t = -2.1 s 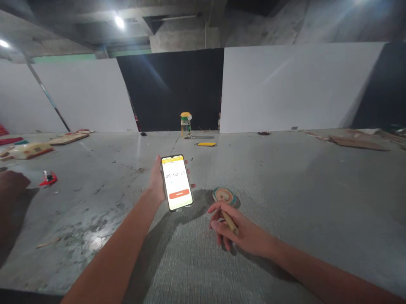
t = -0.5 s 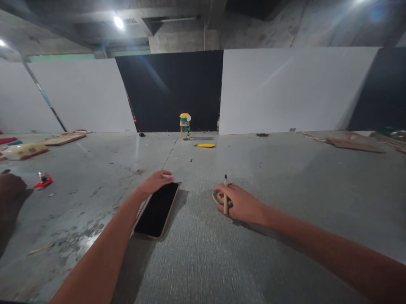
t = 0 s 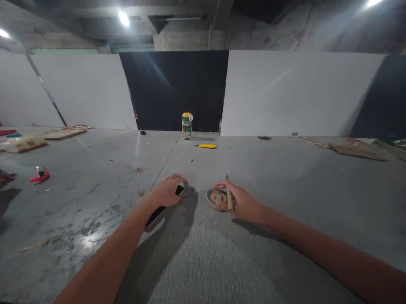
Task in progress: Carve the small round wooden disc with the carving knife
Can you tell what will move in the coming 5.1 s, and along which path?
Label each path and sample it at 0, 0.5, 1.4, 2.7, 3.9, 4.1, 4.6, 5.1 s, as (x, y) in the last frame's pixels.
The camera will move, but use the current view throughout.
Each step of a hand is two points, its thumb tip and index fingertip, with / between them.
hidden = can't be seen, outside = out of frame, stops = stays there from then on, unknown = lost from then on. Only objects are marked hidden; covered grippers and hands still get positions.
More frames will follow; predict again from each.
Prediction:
round wooden disc with teal rim: (218, 198) (225, 203) (216, 207) (216, 199) (211, 191) (211, 191) (212, 193) (214, 189)
wooden-handled carving knife: (229, 195) (244, 196) (244, 219) (249, 200) (234, 204) (234, 206) stops
left hand: (183, 195)/(191, 184) (220, 222)/(224, 204) (225, 224)/(212, 206) (226, 206)/(225, 201) (222, 194)/(221, 190) (222, 194)/(221, 192) (223, 197)/(223, 196) (227, 198)/(227, 189)
right hand: (216, 202)/(214, 190) (235, 191)/(228, 199) (233, 216)/(226, 218) (243, 199)/(237, 199) (235, 205)/(225, 197) (236, 210)/(224, 195) (237, 214)/(224, 198) (238, 215)/(224, 196)

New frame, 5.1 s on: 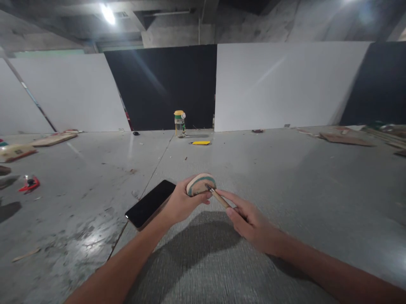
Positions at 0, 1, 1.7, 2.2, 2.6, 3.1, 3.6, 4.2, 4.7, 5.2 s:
round wooden disc with teal rim: (201, 186) (205, 186) (198, 191) (197, 191) (196, 189) (195, 188) (198, 186) (192, 187) stops
left hand: (214, 193)/(216, 184) (211, 197)/(211, 174) (193, 177)/(208, 177) (194, 176)/(205, 176) (193, 173)/(204, 173) (192, 173)/(203, 173) (194, 175)/(206, 173) (184, 171)/(197, 172) (184, 173)/(199, 173) (189, 176)/(203, 175)
right hand: (226, 209)/(214, 192) (225, 204)/(216, 188) (224, 210)/(213, 193) (224, 208)/(215, 196) (225, 207)/(215, 198) (222, 210)/(213, 202) (222, 208)/(213, 201) (221, 211)/(212, 202) (220, 213)/(214, 208) (221, 213)/(214, 209)

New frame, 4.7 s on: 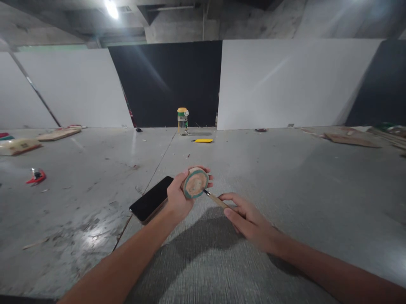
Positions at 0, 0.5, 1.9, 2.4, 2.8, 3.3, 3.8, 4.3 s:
left hand: (188, 169)/(203, 170) (193, 172)/(207, 172) (197, 173)/(207, 174) (199, 173)/(208, 175) (198, 173)/(208, 174) (199, 174)/(207, 175) (196, 171)/(208, 177) (191, 171)/(204, 173)
right hand: (223, 209)/(216, 204) (224, 209)/(217, 205) (225, 212)/(219, 213) (226, 215)/(219, 211) (226, 215)/(219, 214) (225, 214)/(219, 212) (225, 212)/(217, 210) (223, 211)/(217, 209)

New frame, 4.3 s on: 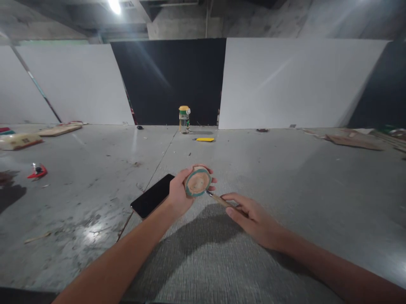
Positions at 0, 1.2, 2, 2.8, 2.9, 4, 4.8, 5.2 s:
round wooden disc with teal rim: (198, 182) (201, 184) (201, 185) (203, 182) (204, 183) (201, 183) (207, 184) (207, 185)
wooden-handled carving knife: (226, 204) (224, 206) (224, 205) (230, 197) (230, 196) (229, 199) stops
left hand: (194, 168)/(207, 170) (198, 170)/(209, 171) (197, 170)/(209, 172) (195, 170)/(209, 163) (194, 174)/(209, 164) (200, 169)/(212, 171) (207, 172)/(216, 176) (209, 173)/(216, 176)
right hand: (225, 209)/(219, 206) (223, 210)/(218, 213) (223, 209)/(214, 207) (228, 202)/(219, 198) (229, 201)/(220, 197) (230, 203)/(218, 188) (229, 205)/(217, 191) (228, 205)/(212, 193)

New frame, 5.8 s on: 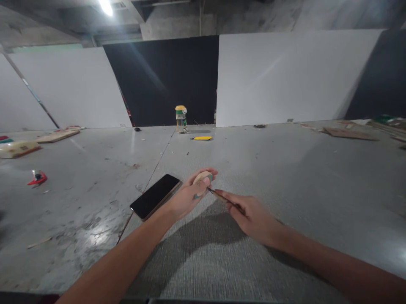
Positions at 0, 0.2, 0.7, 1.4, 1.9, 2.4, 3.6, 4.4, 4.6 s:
left hand: (210, 178)/(216, 174) (209, 177)/(214, 173) (207, 176)/(212, 173) (196, 172)/(208, 169) (201, 174)/(210, 174) (204, 175)/(211, 175) (206, 179)/(209, 178) (199, 175)/(209, 177) (198, 174)/(209, 176)

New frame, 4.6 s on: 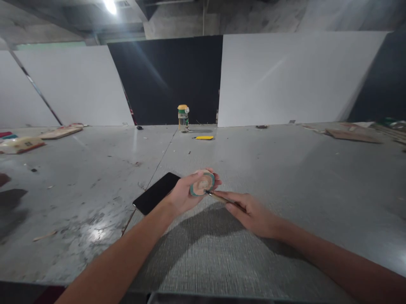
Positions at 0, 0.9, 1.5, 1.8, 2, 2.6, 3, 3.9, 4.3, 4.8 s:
round wooden disc with teal rim: (202, 184) (201, 181) (201, 181) (200, 181) (203, 185) (201, 183) (206, 187) (208, 193) (205, 187) (204, 192)
left hand: (201, 171)/(212, 174) (208, 175)/(212, 172) (204, 170)/(210, 170) (200, 169)/(211, 169) (201, 169)/(216, 171) (199, 167)/(211, 171) (205, 169)/(215, 175) (210, 176)/(222, 184) (210, 172)/(217, 178) (211, 175)/(217, 181)
right hand: (226, 205)/(210, 192) (223, 206)/(209, 195) (224, 209)/(210, 193) (224, 208)/(208, 194) (223, 211)/(210, 200) (223, 209)/(217, 213) (223, 208)/(213, 204) (223, 211)/(212, 208) (225, 208)/(217, 212) (223, 210)/(219, 217)

